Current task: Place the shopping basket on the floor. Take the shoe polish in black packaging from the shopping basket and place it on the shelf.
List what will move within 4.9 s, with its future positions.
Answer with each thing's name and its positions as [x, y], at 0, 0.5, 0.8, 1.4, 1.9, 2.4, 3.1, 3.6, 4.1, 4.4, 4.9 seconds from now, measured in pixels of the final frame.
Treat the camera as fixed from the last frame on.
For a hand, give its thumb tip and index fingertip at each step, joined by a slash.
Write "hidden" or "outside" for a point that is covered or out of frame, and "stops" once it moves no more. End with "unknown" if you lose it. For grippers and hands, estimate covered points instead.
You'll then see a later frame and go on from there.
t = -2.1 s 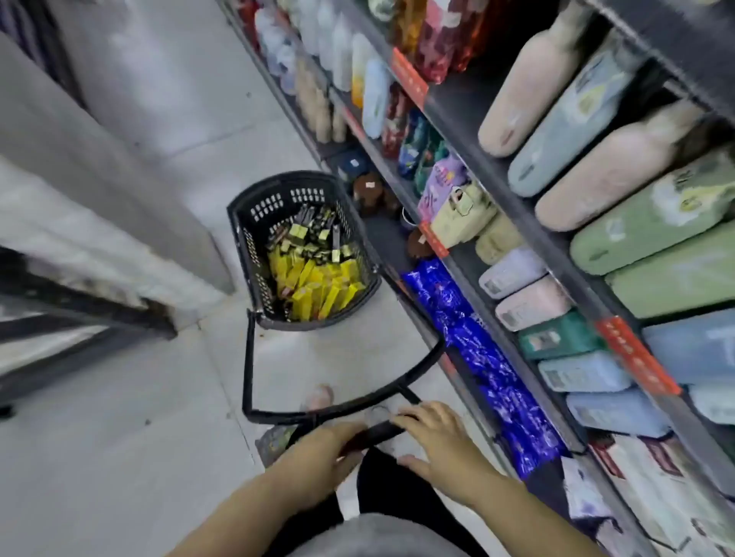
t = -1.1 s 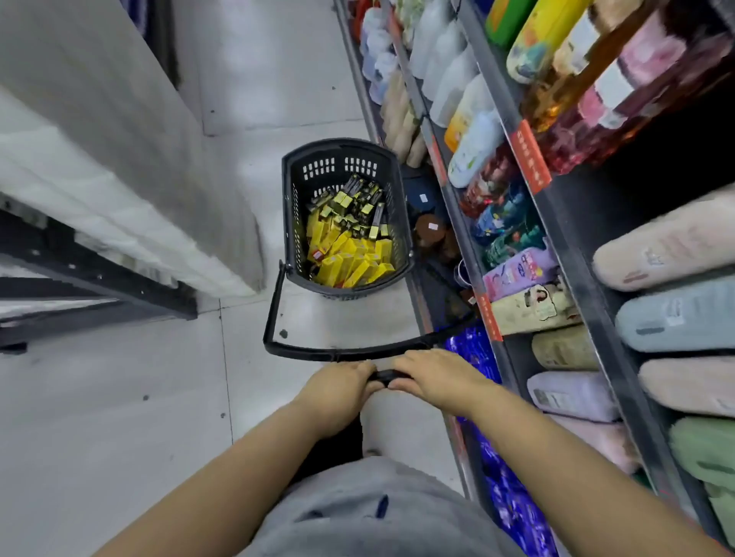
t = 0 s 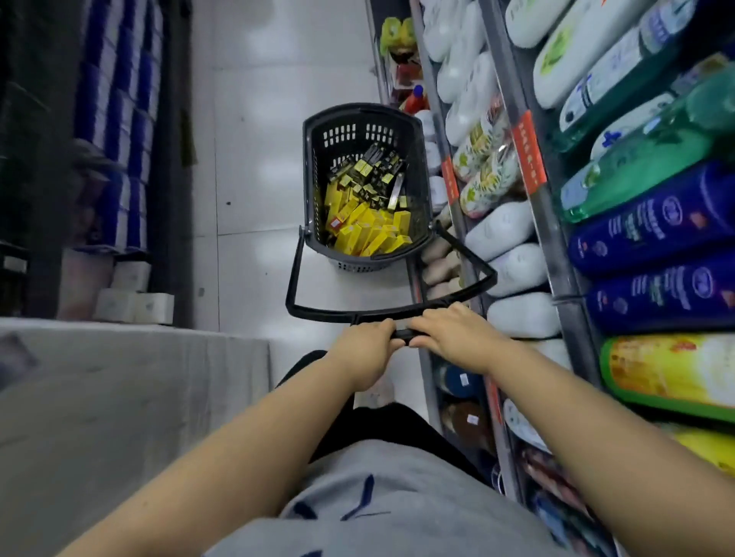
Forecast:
black shopping basket: [366, 187] [339, 44] outside outside outside outside outside outside outside outside outside
left hand: [401, 337]/[386, 338] [362, 116]/[350, 129] [352, 38]/[342, 50] outside outside outside outside outside outside outside outside
right hand: [407, 337]/[405, 323] [367, 113]/[366, 114] [359, 42]/[361, 46] outside outside outside outside outside outside outside outside

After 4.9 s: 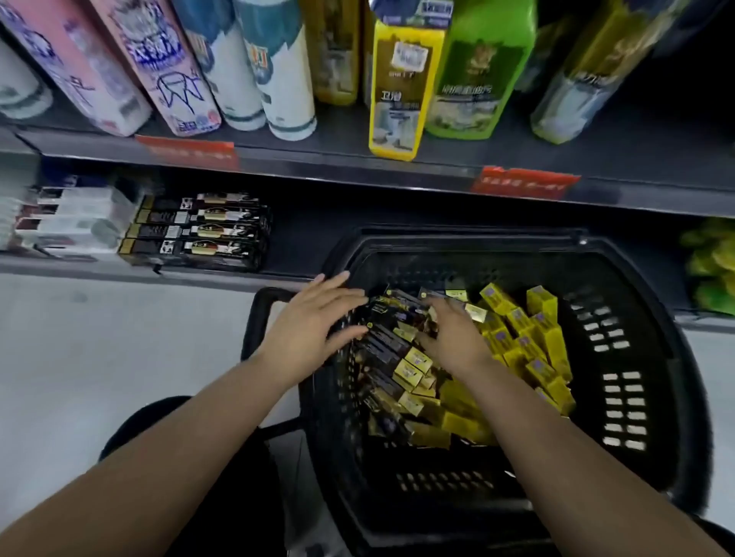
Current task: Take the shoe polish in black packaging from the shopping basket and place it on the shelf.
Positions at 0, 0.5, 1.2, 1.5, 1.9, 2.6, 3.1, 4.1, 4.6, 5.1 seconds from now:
black and yellow shoe polish box: hidden [422, 326] [361, 339] [364, 328] [338, 326] [343, 331] [206, 321] [174, 278] [184, 267] [197, 268]
black and yellow shoe polish box: hidden hidden [427, 310] [387, 315] [366, 307] [367, 313] [238, 309] [193, 269] [204, 260] [218, 262]
black and yellow shoe polish box: hidden hidden hidden hidden hidden [376, 366] [236, 350] [269, 253] [270, 267] [254, 270]
left hand: [363, 330]/[365, 297] [392, 337]/[384, 316] [374, 317]/[374, 322] [385, 310]/[376, 301] [376, 316]/[368, 299] [388, 330]/[371, 293] [252, 320]/[254, 295] [207, 267]/[187, 256] [215, 258]/[206, 254] [226, 255]/[218, 252]
right hand: [416, 331]/[423, 298] [437, 346]/[443, 334] [445, 329]/[448, 311] [387, 355]/[397, 341] [401, 327]/[412, 312] [374, 345]/[392, 326] [263, 286]/[263, 238] [309, 250]/[316, 238] [311, 267]/[304, 255] [274, 271]/[271, 226]

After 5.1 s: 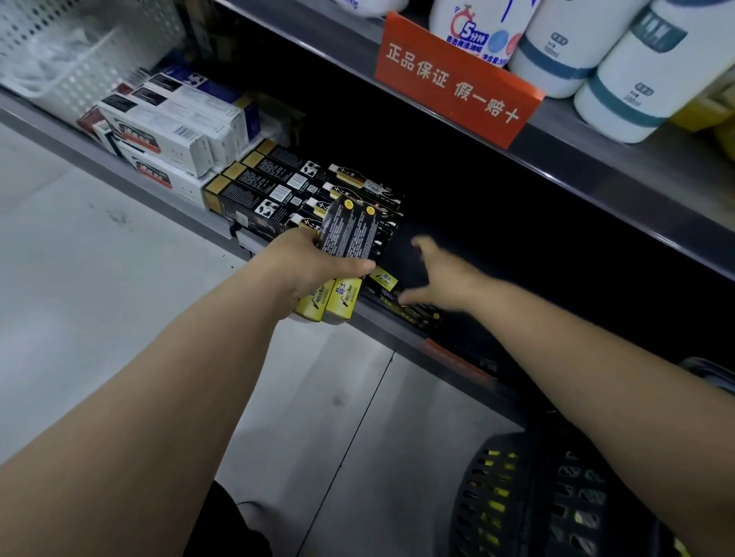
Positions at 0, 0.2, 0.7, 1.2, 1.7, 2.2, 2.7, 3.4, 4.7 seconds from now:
black and yellow shoe polish box: [327, 258] [330, 265] [324, 256] [348, 259] [366, 263] [421, 268] [410, 269] [416, 273] [416, 273]
black and yellow shoe polish box: [354, 262] [360, 274] [440, 272] [401, 283] [411, 286] stops
left hand: [377, 259]/[352, 246] [386, 275]/[362, 259] [346, 231]/[334, 252] [363, 244]/[351, 252] [373, 241]/[368, 245] [365, 238]/[355, 230] [374, 251]/[366, 243] [551, 364]/[562, 350] outside
right hand: [395, 303]/[411, 241] [373, 273]/[364, 181] [469, 291]/[467, 266] [411, 320]/[412, 274] [380, 273]/[366, 206] [439, 279]/[439, 265] [416, 324]/[429, 265] [515, 328]/[512, 290] outside/[638, 551]

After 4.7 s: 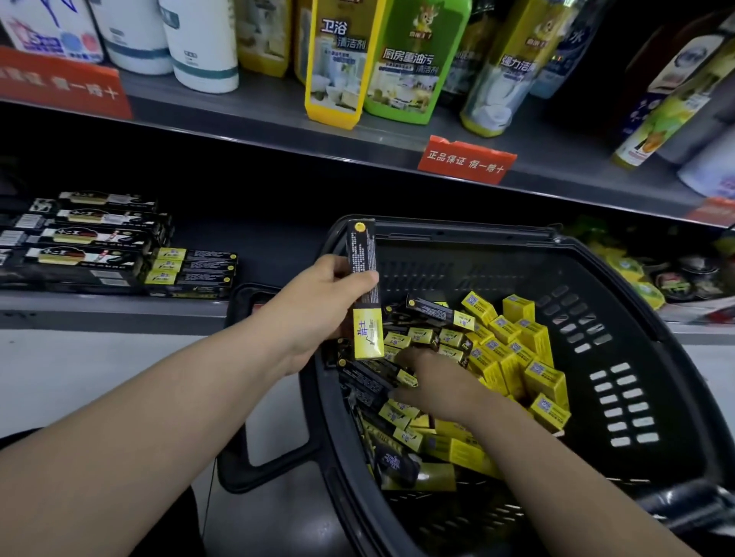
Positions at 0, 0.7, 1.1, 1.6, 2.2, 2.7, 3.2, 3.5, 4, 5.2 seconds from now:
black and yellow shoe polish box: [365, 289] [354, 283] [324, 270] [317, 270] [152, 242] [66, 248] [82, 250] [100, 250] [94, 244] [181, 214]
black and yellow shoe polish box: hidden [385, 286] [353, 271] [345, 271] [177, 239] [89, 239] [102, 242] [121, 242] [172, 215] [201, 239]
black and yellow shoe polish box: hidden hidden hidden [402, 333] [220, 238] [206, 227] [201, 246] stops
left hand: [375, 271]/[372, 268] [371, 264]/[359, 259] [357, 265]/[330, 249] [347, 264]/[334, 260] [182, 223]/[196, 229] [83, 222]/[71, 230] [98, 227]/[78, 236] [115, 229]/[96, 238] [105, 215]/[114, 238] [138, 246]/[112, 223]
right hand: [387, 391]/[394, 355] [378, 289]/[362, 295] [376, 365]/[380, 357] [393, 340]/[411, 343] [192, 220]/[209, 177] [204, 202]/[225, 202] [205, 253]/[216, 247] [183, 253]/[179, 207] [195, 227]/[196, 207] [198, 223]/[194, 208]

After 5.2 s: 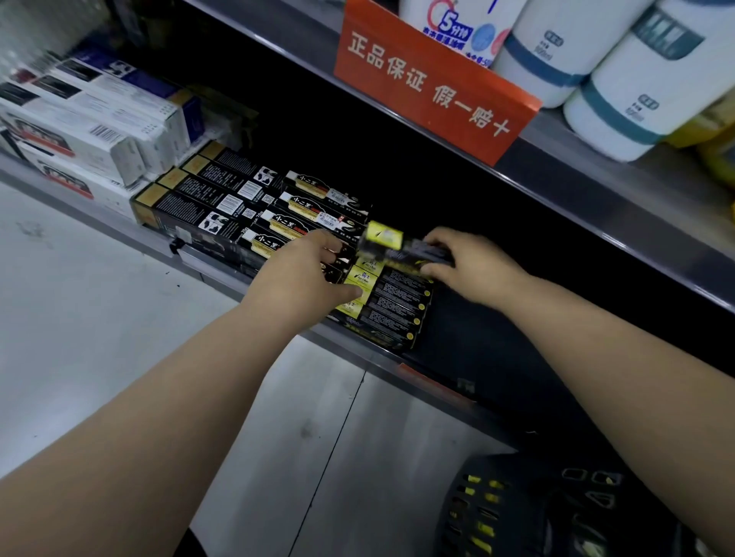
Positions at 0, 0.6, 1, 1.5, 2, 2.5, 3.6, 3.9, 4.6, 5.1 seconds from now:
black and yellow shoe polish box: hidden hidden hidden [689, 549] [670, 525] outside outside [722, 556] [667, 524] [394, 374]
black and yellow shoe polish box: hidden hidden hidden hidden hidden hidden outside outside outside [466, 404]
black and yellow shoe polish box: hidden hidden hidden hidden hidden hidden hidden hidden outside [490, 394]
left hand: [365, 288]/[343, 243] [383, 290]/[373, 267] [507, 349]/[507, 319] outside outside outside outside outside outside/[715, 469] [510, 390]/[472, 345]
right hand: [419, 267]/[418, 245] [416, 269]/[406, 246] [465, 298]/[456, 274] outside outside/[707, 528] outside outside outside/[596, 522] outside [505, 382]/[491, 279]

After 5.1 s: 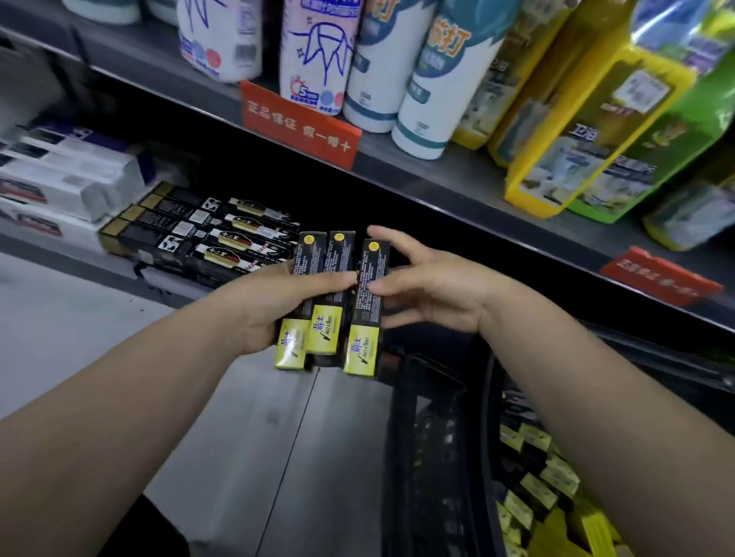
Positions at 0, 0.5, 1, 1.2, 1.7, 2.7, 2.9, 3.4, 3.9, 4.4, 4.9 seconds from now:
black and yellow shoe polish box: [301, 300] [238, 280] [264, 280] [273, 275] [250, 269] [274, 269] [285, 276] [314, 292] stops
black and yellow shoe polish box: [332, 294] [262, 271] [282, 272] [294, 268] [330, 276] [312, 290] [321, 283] stops
black and yellow shoe polish box: [367, 308] [344, 239] [335, 248] stops
left hand: [358, 285]/[352, 280] [274, 255]/[256, 251] [289, 261]/[274, 253] [301, 258]/[284, 255] [260, 232]/[258, 249] [284, 250]/[273, 257] [298, 245]/[292, 248] [283, 288]/[284, 295] [311, 258]/[319, 263] [539, 387]/[548, 385] [567, 434]/[575, 434]
right hand: [366, 291]/[358, 237] [350, 233]/[354, 224] [350, 254]/[345, 245] [322, 266]/[314, 210] [338, 296]/[348, 278] [298, 299]/[307, 239] [298, 267]/[287, 240] [316, 293]/[328, 275] [338, 308]/[335, 268] [526, 364]/[526, 344] [538, 445]/[540, 424]

